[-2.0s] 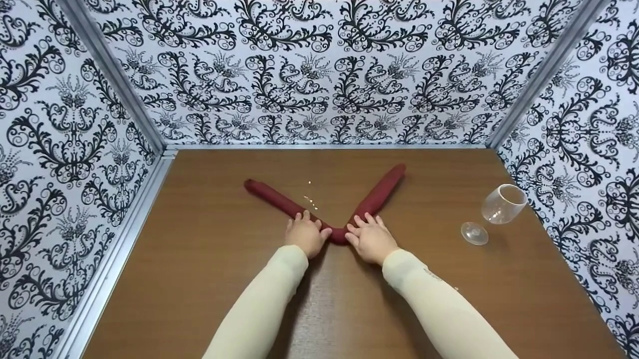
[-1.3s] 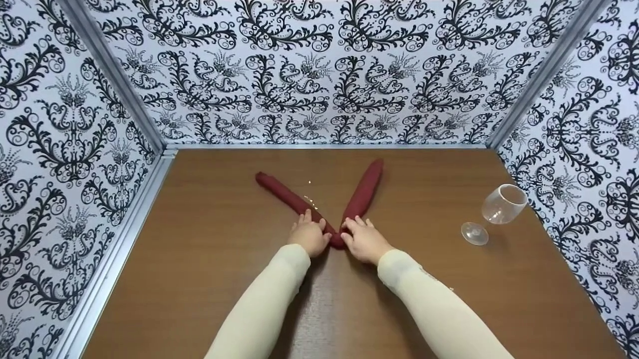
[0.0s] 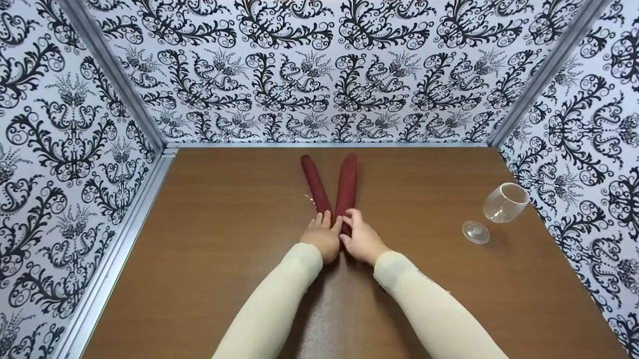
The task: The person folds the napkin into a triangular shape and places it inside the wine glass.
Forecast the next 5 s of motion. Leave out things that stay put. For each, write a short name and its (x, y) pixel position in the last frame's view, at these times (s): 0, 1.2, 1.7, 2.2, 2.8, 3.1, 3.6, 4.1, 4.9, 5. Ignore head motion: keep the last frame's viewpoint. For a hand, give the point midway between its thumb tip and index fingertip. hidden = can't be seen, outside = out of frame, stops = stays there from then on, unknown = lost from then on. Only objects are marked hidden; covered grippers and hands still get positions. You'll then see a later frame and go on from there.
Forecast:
clear wine glass: (499, 209) (499, 209) (499, 209) (499, 209) (499, 209) (499, 209) (499, 210) (499, 210) (469, 205) (464, 204)
right hand: (344, 227) (409, 222) (445, 236) (462, 233) (465, 232) (462, 234) (460, 237) (459, 236) (433, 233) (430, 233)

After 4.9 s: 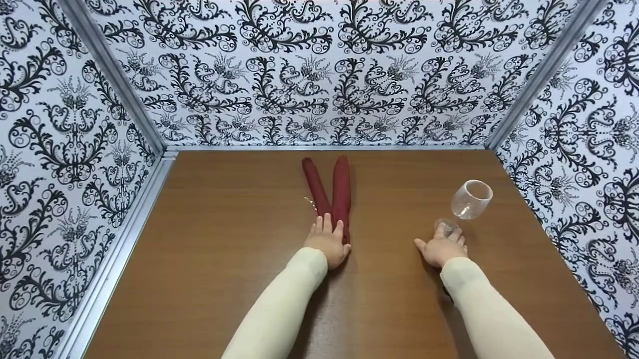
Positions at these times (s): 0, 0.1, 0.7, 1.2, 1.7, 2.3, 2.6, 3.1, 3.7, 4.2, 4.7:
dark red cloth napkin: (339, 206) (340, 206) (339, 206) (330, 205) (331, 206) (332, 206) (331, 206) (328, 204) (325, 204) (323, 204) (318, 195)
clear wine glass: (467, 206) (462, 205) (436, 203) (415, 202) (399, 201) (391, 201) (391, 200) (385, 201) (381, 202) stops
left hand: (347, 236) (347, 235) (344, 232) (330, 229) (333, 225) (330, 226) (329, 227) (319, 221) (314, 222) (310, 223) (309, 207)
right hand: (432, 235) (428, 234) (407, 235) (390, 235) (376, 237) (368, 238) (368, 237) (365, 240) stops

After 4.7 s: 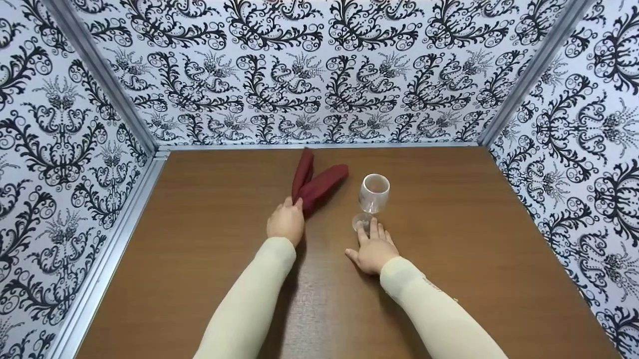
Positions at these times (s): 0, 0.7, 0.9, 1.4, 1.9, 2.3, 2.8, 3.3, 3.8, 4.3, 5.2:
dark red cloth napkin: (310, 193) (311, 170) (316, 162) (349, 145) (359, 142) (357, 140) (365, 140) (374, 145) (378, 148) stops
left hand: (302, 206) (310, 184) (315, 177) (343, 162) (355, 159) (353, 157) (361, 158) (372, 162) (376, 166) stops

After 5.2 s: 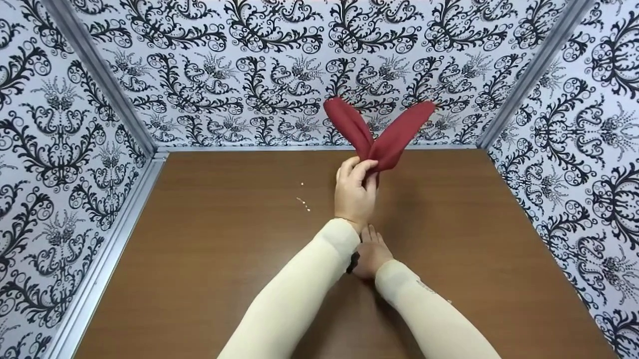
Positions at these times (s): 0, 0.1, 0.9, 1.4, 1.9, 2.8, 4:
dark red cloth napkin: (380, 153) (381, 152) (378, 156) (375, 170) (373, 170) (369, 176) (367, 176)
left hand: (379, 169) (378, 169) (379, 175) (377, 186) (375, 186) (372, 193) (371, 196)
right hand: (354, 259) (354, 257) (353, 247) (353, 250) (349, 248) (347, 245) (402, 180)

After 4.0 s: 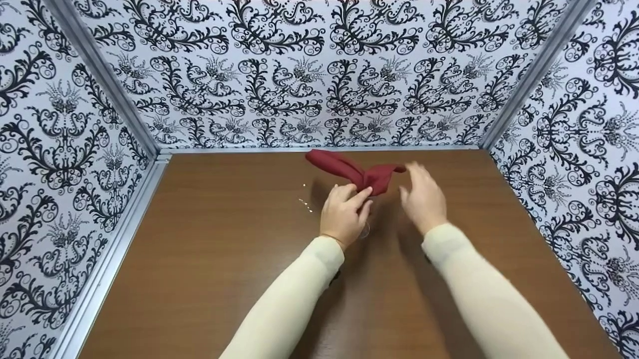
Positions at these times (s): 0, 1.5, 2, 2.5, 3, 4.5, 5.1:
left hand: (373, 197) (348, 175) (349, 169) (345, 171) (340, 177) (340, 188) (341, 192)
right hand: (404, 181) (387, 169) (387, 169) (389, 170) (394, 176) (393, 192) (391, 194)

